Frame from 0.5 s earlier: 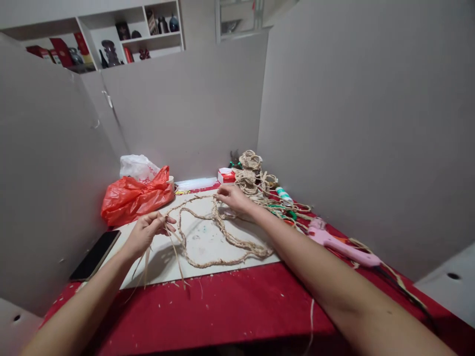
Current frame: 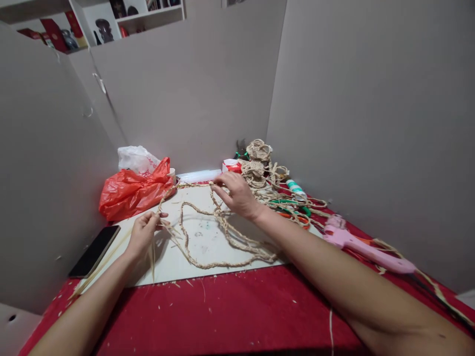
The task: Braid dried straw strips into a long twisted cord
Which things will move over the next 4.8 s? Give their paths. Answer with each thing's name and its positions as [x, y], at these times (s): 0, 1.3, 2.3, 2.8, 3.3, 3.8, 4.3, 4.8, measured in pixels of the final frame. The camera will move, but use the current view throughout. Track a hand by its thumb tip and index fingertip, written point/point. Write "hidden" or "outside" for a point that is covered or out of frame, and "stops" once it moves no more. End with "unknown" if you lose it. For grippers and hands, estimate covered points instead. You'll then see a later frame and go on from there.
long braided straw cord: [218, 215] [186, 236] [189, 237] [188, 234] [190, 234] [191, 230] [194, 233] [187, 235]
left hand: [162, 213]/[164, 220] [180, 236]/[184, 242] [176, 236]/[175, 245] [183, 237]/[185, 240] [179, 237]/[177, 245] [180, 233]/[187, 232] [182, 234]/[182, 243] [175, 233]/[168, 242]
right hand: [214, 187]/[214, 187] [192, 234]/[191, 234] [193, 226]/[193, 227] [192, 225]/[195, 227] [196, 224]/[197, 224] [199, 221]/[201, 220] [200, 219]/[202, 218] [192, 224]/[188, 221]

